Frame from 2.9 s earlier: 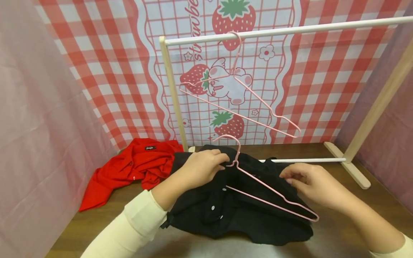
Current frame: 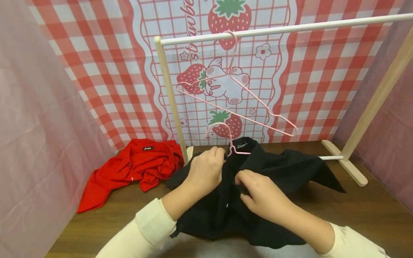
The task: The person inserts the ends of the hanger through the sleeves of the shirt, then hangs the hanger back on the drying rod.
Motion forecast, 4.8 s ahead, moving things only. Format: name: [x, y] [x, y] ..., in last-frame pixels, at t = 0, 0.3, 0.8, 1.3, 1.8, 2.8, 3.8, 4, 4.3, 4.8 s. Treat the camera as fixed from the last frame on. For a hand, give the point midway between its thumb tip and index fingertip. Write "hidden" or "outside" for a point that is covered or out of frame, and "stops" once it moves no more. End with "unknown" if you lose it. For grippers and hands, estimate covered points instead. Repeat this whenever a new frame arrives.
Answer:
pink wire hanger: [232, 150] [220, 147] [208, 148] [206, 147] [202, 147] [230, 157] [242, 159] [246, 161] [254, 162] [273, 159]
black button-up shirt: [236, 197] [239, 195] [242, 190] [242, 190] [244, 192] [244, 199] [243, 202] [245, 202] [246, 203] [258, 203]
left hand: [224, 157] [216, 154] [205, 154] [203, 153] [200, 152] [222, 159] [224, 165] [227, 166] [233, 165] [224, 160]
right hand: [243, 188] [257, 178] [311, 155] [305, 159] [317, 165] [272, 172] [285, 176] [287, 179] [295, 180] [316, 181]

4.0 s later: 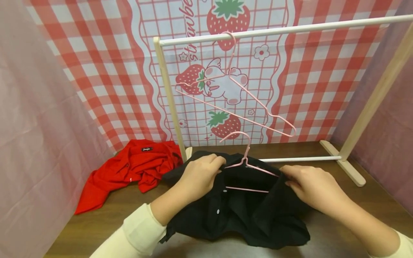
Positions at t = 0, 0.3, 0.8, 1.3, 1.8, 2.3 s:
pink wire hanger: [245, 161] [252, 163] [272, 159] [298, 153] [316, 146] [323, 141]
black button-up shirt: [244, 202] [245, 203] [257, 204] [273, 202] [284, 200] [290, 196]
left hand: [226, 166] [232, 165] [223, 160] [201, 144] [181, 129] [172, 107]
right hand: [286, 179] [293, 180] [314, 181] [339, 182] [356, 181] [361, 174]

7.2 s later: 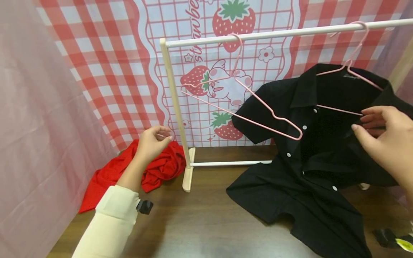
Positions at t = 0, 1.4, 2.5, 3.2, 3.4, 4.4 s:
red shirt: [124, 166] [124, 166] [124, 166] [138, 165] [138, 165] [136, 177]
left hand: [176, 135] [153, 173] [122, 175] [135, 172] [135, 178] [130, 194]
right hand: [364, 118] [235, 184] [188, 179] [173, 170] [174, 175] [174, 200]

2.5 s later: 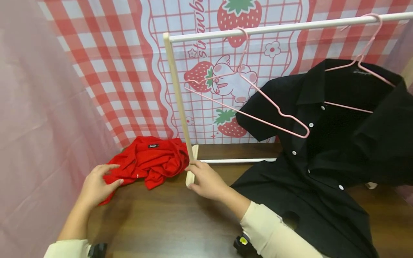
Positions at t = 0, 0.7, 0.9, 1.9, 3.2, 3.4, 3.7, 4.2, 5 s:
red shirt: [141, 163] [142, 163] [142, 164] [140, 174] [143, 186] [144, 186] [144, 186] [146, 186] [150, 184]
left hand: [126, 173] [138, 169] [138, 175] [134, 191] [134, 204] [128, 198] [110, 185] [113, 183] [136, 177]
right hand: [191, 177] [177, 167] [177, 172] [177, 198] [177, 213] [179, 203] [189, 179] [187, 175] [185, 179]

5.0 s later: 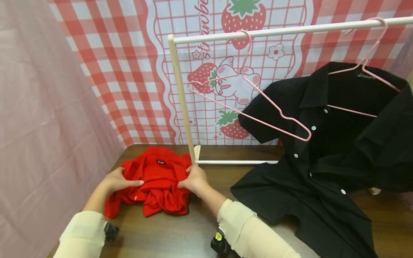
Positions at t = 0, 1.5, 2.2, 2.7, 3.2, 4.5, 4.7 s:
red shirt: [152, 183] [154, 179] [169, 174] [182, 174] [194, 174] [238, 170] [241, 166]
left hand: [138, 175] [129, 170] [138, 161] [149, 160] [159, 161] [202, 156] [204, 148]
right hand: [186, 179] [193, 167] [213, 155] [232, 153] [248, 152] [305, 149] [307, 145]

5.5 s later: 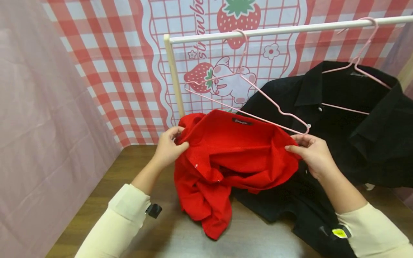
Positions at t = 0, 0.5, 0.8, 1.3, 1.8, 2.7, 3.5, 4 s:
red shirt: [229, 161] [226, 176] [223, 182] [222, 186] [221, 186] [219, 180] [221, 189] [221, 188]
left hand: [191, 138] [187, 159] [187, 169] [186, 173] [191, 161] [174, 151] [180, 174] [178, 167]
right hand: [290, 143] [277, 151] [271, 160] [267, 167] [270, 168] [282, 163] [272, 176] [279, 158]

